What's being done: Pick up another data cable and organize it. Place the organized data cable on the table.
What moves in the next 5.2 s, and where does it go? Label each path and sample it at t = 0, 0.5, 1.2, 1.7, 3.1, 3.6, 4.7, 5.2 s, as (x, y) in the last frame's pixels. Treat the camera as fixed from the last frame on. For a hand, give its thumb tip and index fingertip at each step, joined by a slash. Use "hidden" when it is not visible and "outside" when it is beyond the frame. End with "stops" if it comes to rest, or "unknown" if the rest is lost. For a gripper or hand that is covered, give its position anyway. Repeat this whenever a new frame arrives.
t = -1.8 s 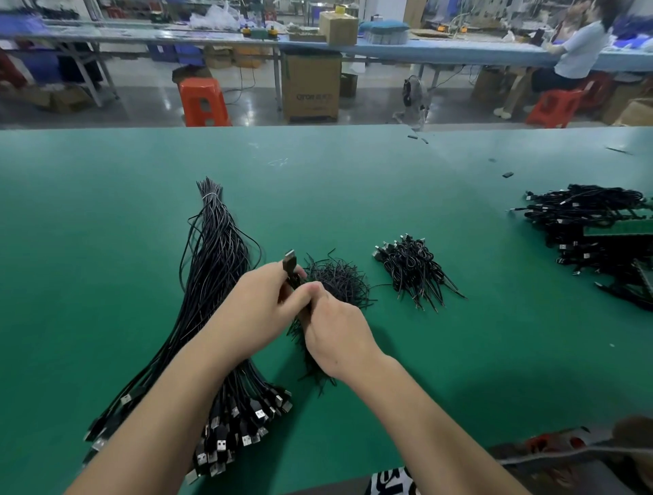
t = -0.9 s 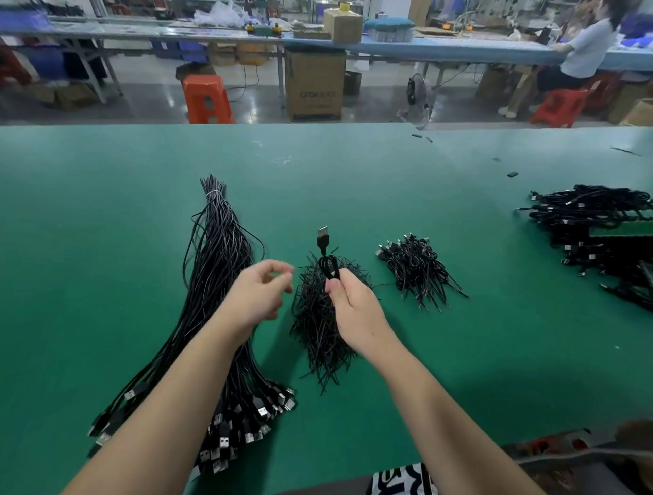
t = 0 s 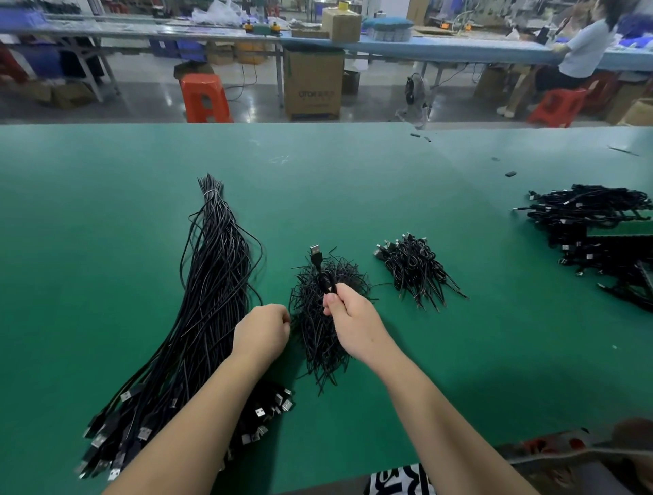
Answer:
black USB cable: (325, 284) (328, 283) (305, 290) (314, 287) (306, 309) hidden (322, 307) (319, 289)
black twist tie: (291, 320) (282, 315) (293, 289) (310, 294) hidden hidden hidden (313, 286)
left hand: (281, 317)/(287, 319) (268, 313)/(273, 314) (299, 286)/(303, 294) (297, 299)/(297, 301) (309, 287)/(304, 308) (306, 292)/(306, 296) (306, 304)/(301, 306) (307, 288)/(306, 292)
right hand: (331, 293)/(331, 311) (332, 293)/(331, 311) (306, 301)/(293, 303) (316, 294)/(317, 313) (304, 314)/(315, 325) (309, 323)/(318, 326) (313, 297)/(306, 306) (320, 274)/(319, 280)

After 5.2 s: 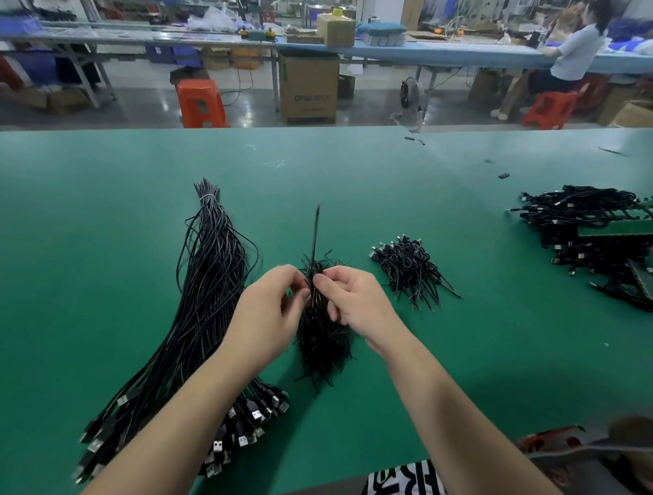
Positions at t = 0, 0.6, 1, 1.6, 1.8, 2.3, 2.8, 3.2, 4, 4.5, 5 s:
black USB cable: (314, 291) (308, 285) (318, 304) (305, 289) (318, 313) (310, 283) (312, 303) (307, 297) (319, 302) (385, 259) (406, 256)
black twist tie: (308, 288) (292, 277) (295, 280) (301, 286) (299, 285) (296, 282) (298, 289) (300, 295) (312, 298) hidden hidden
left hand: (302, 290)/(301, 294) (292, 282)/(291, 291) (285, 305)/(297, 301) (293, 291)/(294, 295) (292, 305)/(300, 304) (296, 287)/(296, 295) (299, 298)/(300, 302) (294, 293)/(294, 296) (309, 298)/(288, 288) (252, 307)/(239, 285) (243, 315)/(237, 298)
right hand: (315, 275)/(314, 282) (303, 294)/(296, 277) (306, 285)/(302, 287) (306, 281)/(300, 288) (307, 286)/(309, 283) (309, 292)/(303, 286) (308, 289)/(315, 312) (313, 277)/(303, 286) (316, 299)/(312, 297) (381, 254)/(386, 252) (405, 250)/(420, 254)

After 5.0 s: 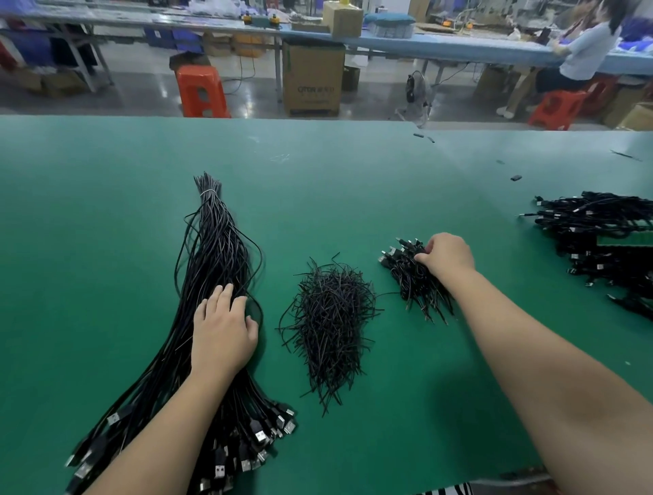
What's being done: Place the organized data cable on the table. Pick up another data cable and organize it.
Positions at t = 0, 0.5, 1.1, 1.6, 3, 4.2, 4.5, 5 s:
black USB cable: hidden hidden (262, 388) (264, 373) (331, 295) (303, 337) (317, 347) (314, 335)
left hand: (245, 322)/(240, 304) (237, 314)/(238, 299) (232, 314)/(238, 300) (234, 317)/(238, 304) (268, 284)/(254, 243) (336, 298)/(334, 269) (348, 307)/(340, 334) (333, 279)/(347, 313)
right hand: (418, 257)/(433, 261) (296, 293)/(295, 297) (276, 407)/(273, 377) (287, 396)/(297, 403) (373, 265)/(347, 296) (349, 265)/(340, 276) (345, 279)/(340, 288) (355, 255)/(336, 252)

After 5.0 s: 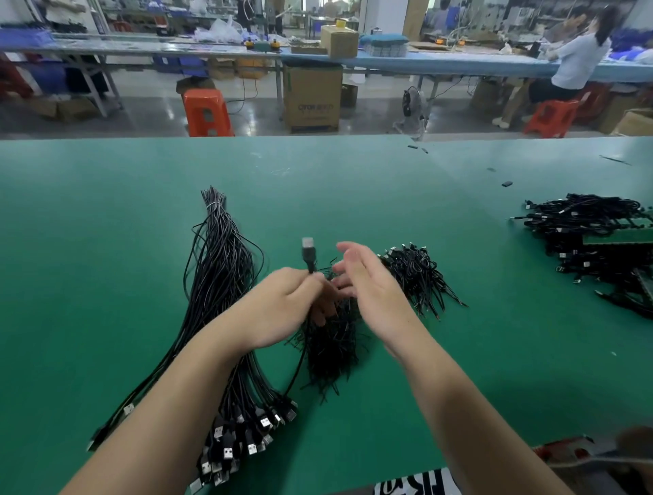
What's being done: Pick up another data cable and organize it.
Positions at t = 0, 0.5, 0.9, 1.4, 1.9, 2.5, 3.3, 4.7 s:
black USB cable: (309, 322) (289, 289) (306, 313) (277, 292) (299, 318) (265, 306) (257, 285) (312, 291)
left hand: (324, 272)/(339, 302) (263, 210)/(290, 238) (303, 319)/(299, 351) (247, 250)/(280, 246) (297, 336)/(298, 363) (256, 252)/(285, 256) (241, 252)/(272, 252) (308, 284)/(304, 311)
right hand: (343, 250)/(327, 249) (312, 282)/(327, 313) (311, 279)/(314, 301) (299, 309)/(305, 335) (313, 302)/(317, 323) (308, 308)/(310, 327) (287, 323)/(292, 346) (298, 304)/(298, 298)

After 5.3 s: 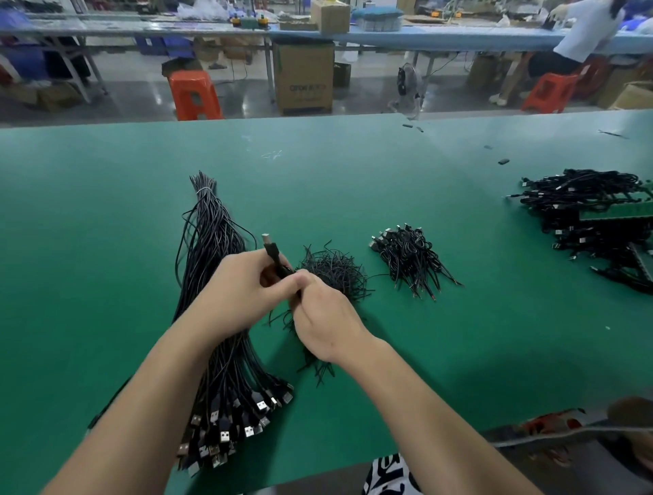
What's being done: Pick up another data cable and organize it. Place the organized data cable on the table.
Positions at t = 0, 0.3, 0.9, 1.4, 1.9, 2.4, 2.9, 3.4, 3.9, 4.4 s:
black USB cable: (284, 274) (290, 289) (290, 270) (315, 271) (314, 271) (304, 281) (299, 280) (304, 286) (284, 287) (275, 290)
black twist tie: hidden hidden (276, 306) (279, 301) (273, 298) (276, 312) (297, 293) hidden hidden hidden
left hand: (304, 275)/(292, 281) (289, 272)/(285, 281) (298, 270)/(297, 276) (272, 308)/(257, 320) (267, 311)/(259, 326) (278, 293)/(281, 288) (297, 292)/(303, 298) (287, 289)/(306, 291) (290, 281)/(299, 281) (297, 282)/(301, 287)
right hand: (298, 291)/(292, 291) (276, 297)/(278, 291) (298, 282)/(296, 304) (317, 278)/(314, 299) (317, 280)/(314, 300) (307, 285)/(304, 303) (303, 287)/(298, 302) (299, 287)/(303, 308) (292, 288)/(307, 309) (299, 297)/(307, 311)

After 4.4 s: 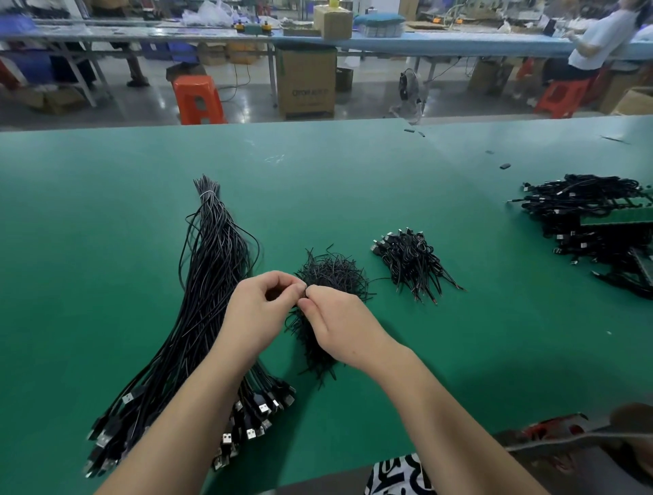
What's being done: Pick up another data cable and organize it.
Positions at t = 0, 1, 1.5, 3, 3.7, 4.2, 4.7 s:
black USB cable: (278, 293) (307, 300) (310, 304) (315, 285) (313, 297) (312, 317) (306, 288)
left hand: (299, 285)/(304, 290) (297, 288)/(298, 293) (296, 313)/(295, 308) (302, 287)/(301, 291) (297, 293)/(295, 298) (277, 306)/(295, 304) (293, 295)/(294, 301)
right hand: (301, 300)/(310, 314) (316, 306)/(314, 305) (311, 312)/(307, 303) (315, 287)/(308, 287) (316, 295)/(302, 289) (303, 296)/(300, 315) (302, 295)/(298, 288)

